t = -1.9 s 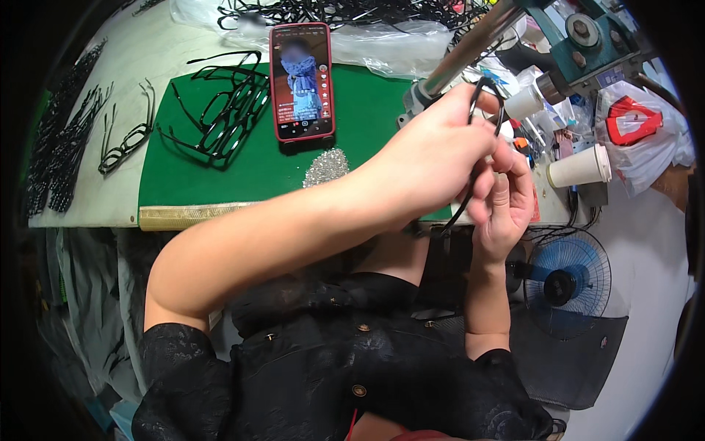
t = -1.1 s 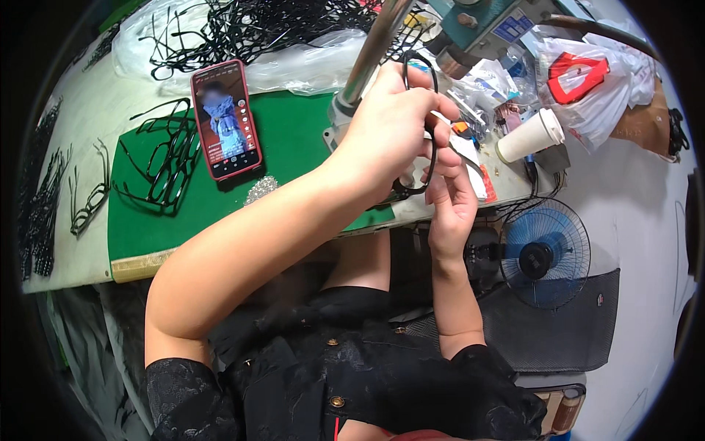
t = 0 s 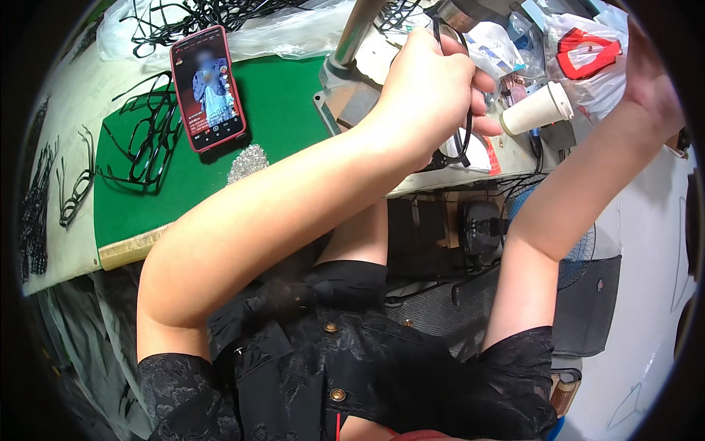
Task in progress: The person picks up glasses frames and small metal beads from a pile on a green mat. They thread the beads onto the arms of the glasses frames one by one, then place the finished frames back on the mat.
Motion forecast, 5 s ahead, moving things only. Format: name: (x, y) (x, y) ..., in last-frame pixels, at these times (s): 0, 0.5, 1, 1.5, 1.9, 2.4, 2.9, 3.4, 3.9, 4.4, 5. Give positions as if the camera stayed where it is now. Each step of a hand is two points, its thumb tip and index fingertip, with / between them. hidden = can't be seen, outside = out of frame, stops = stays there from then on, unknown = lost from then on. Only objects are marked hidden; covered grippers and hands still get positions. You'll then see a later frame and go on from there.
black glasses frame: (463, 101) (451, 71) (464, 97) (366, 93) (313, 160) (142, 247) (75, 272) (71, 259) (72, 263) (81, 189) (80, 207)
press lever with red knob: hidden (612, 39) (606, 61) hidden hidden hidden hidden hidden hidden hidden hidden
left hand: (471, 65)/(468, 62) (475, 74)/(466, 69) (474, 67)/(462, 64) (375, 129)/(374, 109) (278, 208)/(296, 159) (89, 219)/(69, 199) (38, 247)/(44, 214) (54, 214)/(71, 211) (85, 260)/(82, 256) (84, 189)/(75, 162) (145, 132)/(137, 128)

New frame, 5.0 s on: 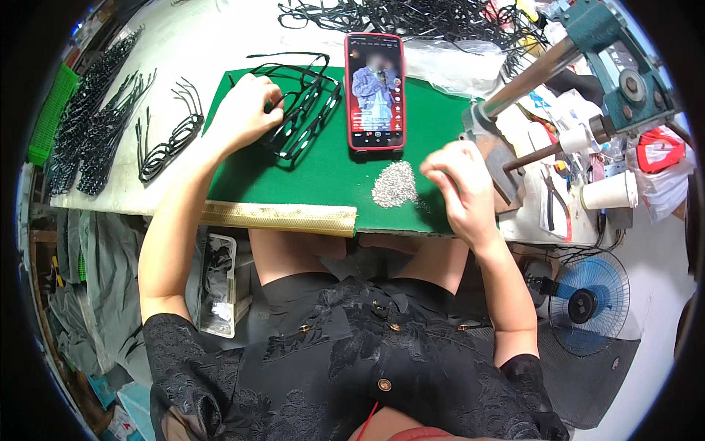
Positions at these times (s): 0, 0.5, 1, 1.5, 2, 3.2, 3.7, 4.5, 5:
black glasses frame: (278, 104) (209, 56) (275, 148) (309, 137) (354, 170) (361, 186) (365, 196) (471, 250) (475, 250)
left hand: (277, 104)/(266, 96) (186, 49)/(219, 39) (260, 141)/(279, 96) (308, 149)/(310, 106) (349, 170)/(329, 103) (361, 199)/(367, 162) (367, 211)/(375, 157) (479, 275)/(487, 228) (475, 276)/(486, 235)
right hand: (430, 175)/(432, 168) (410, 115)/(409, 98) (436, 231)/(435, 207) (438, 229)/(441, 213) (442, 211)/(442, 205) (433, 211)/(440, 206) (437, 215)/(443, 211) (494, 211)/(501, 209) (495, 215)/(502, 210)

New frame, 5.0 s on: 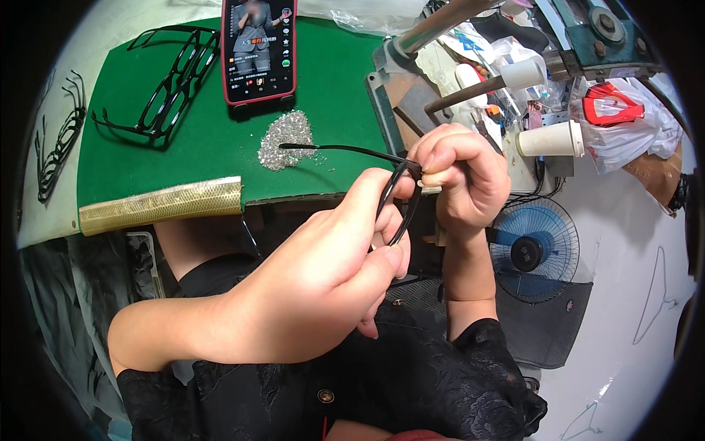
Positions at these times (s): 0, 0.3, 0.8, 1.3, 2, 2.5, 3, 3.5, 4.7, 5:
left hand: (398, 252)/(408, 192) (407, 250)/(413, 196) (398, 252)/(402, 195) (395, 252)/(409, 198) (394, 252)/(409, 199) (396, 259)/(413, 204) (401, 257)/(416, 200) (407, 256)/(418, 203) (413, 247)/(422, 202) unknown
right hand: (419, 166)/(427, 159) (417, 168)/(423, 158) (424, 161)/(422, 159) (421, 169)/(424, 166) (429, 167)/(427, 163) (439, 168)/(433, 167) (443, 169)/(432, 162) (443, 169)/(433, 163) (452, 167)/(445, 169) (459, 171)/(447, 168)

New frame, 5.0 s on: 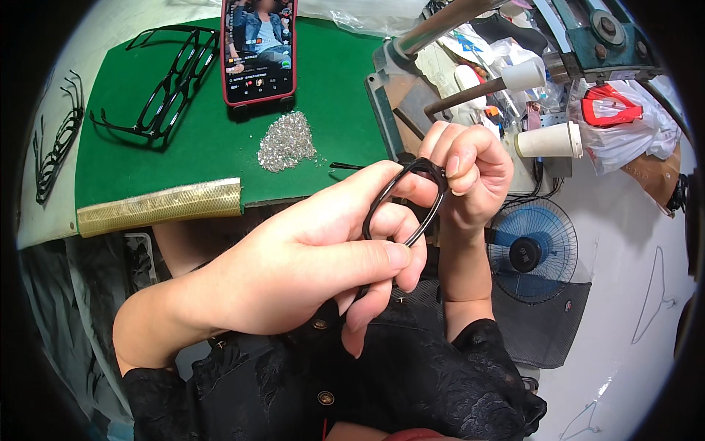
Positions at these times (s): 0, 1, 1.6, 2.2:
black glasses frame: (398, 220) (390, 207) (394, 206) (488, 126)
right hand: (461, 173)/(448, 170) (465, 245)/(429, 131) (463, 229)/(429, 127) (512, 148)/(496, 117)

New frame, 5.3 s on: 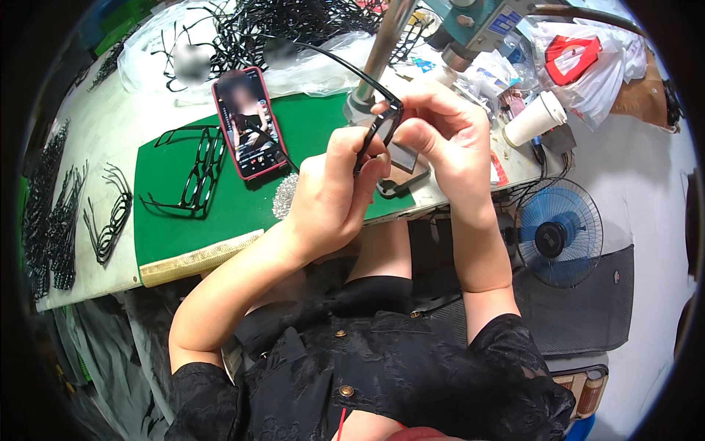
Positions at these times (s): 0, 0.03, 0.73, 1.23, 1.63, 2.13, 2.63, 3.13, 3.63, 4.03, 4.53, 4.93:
black glasses frame: (374, 143) (374, 146) (156, 208) (106, 282) (152, 276) (171, 264) (190, 250) (213, 215) (372, 219) (379, 223) (377, 228) (374, 233)
left hand: (378, 166)/(375, 144) (375, 168)/(373, 146) (158, 242)/(157, 190) (70, 259)/(74, 234) (106, 262)/(127, 198) (117, 254)/(160, 191) (205, 254)/(188, 188) (229, 236)/(213, 168) (370, 248)/(381, 204) (378, 253)/(382, 201) (376, 256)/(387, 214) (375, 252)/(389, 215)
right hand: (389, 123)/(390, 110) (388, 121)/(388, 110) (350, 215)/(340, 200) (352, 203)/(346, 196) (344, 208)/(343, 204) (339, 204)/(339, 199) (336, 210)/(337, 203) (339, 209)/(344, 204) (388, 171)/(389, 166) (387, 173)/(392, 172) (386, 181)/(391, 178) (388, 183)/(392, 180)

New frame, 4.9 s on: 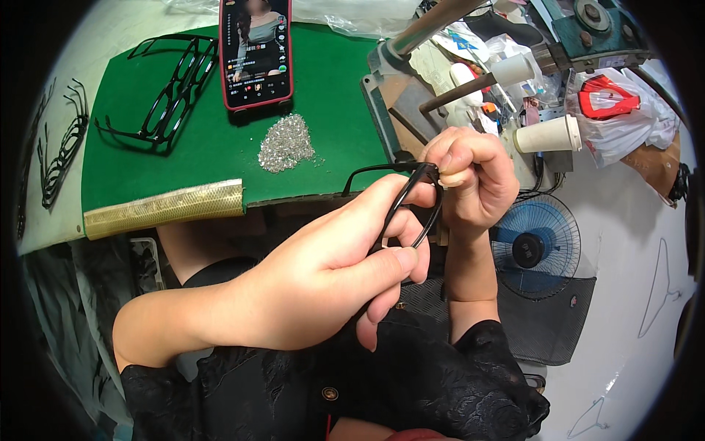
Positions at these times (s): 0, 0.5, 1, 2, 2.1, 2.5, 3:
right hand: (442, 162)/(440, 158) (438, 167)/(438, 162) (435, 168)/(443, 165) (443, 170)/(452, 166) (442, 173)/(457, 167) (432, 184)/(453, 167) (432, 179)/(451, 168)

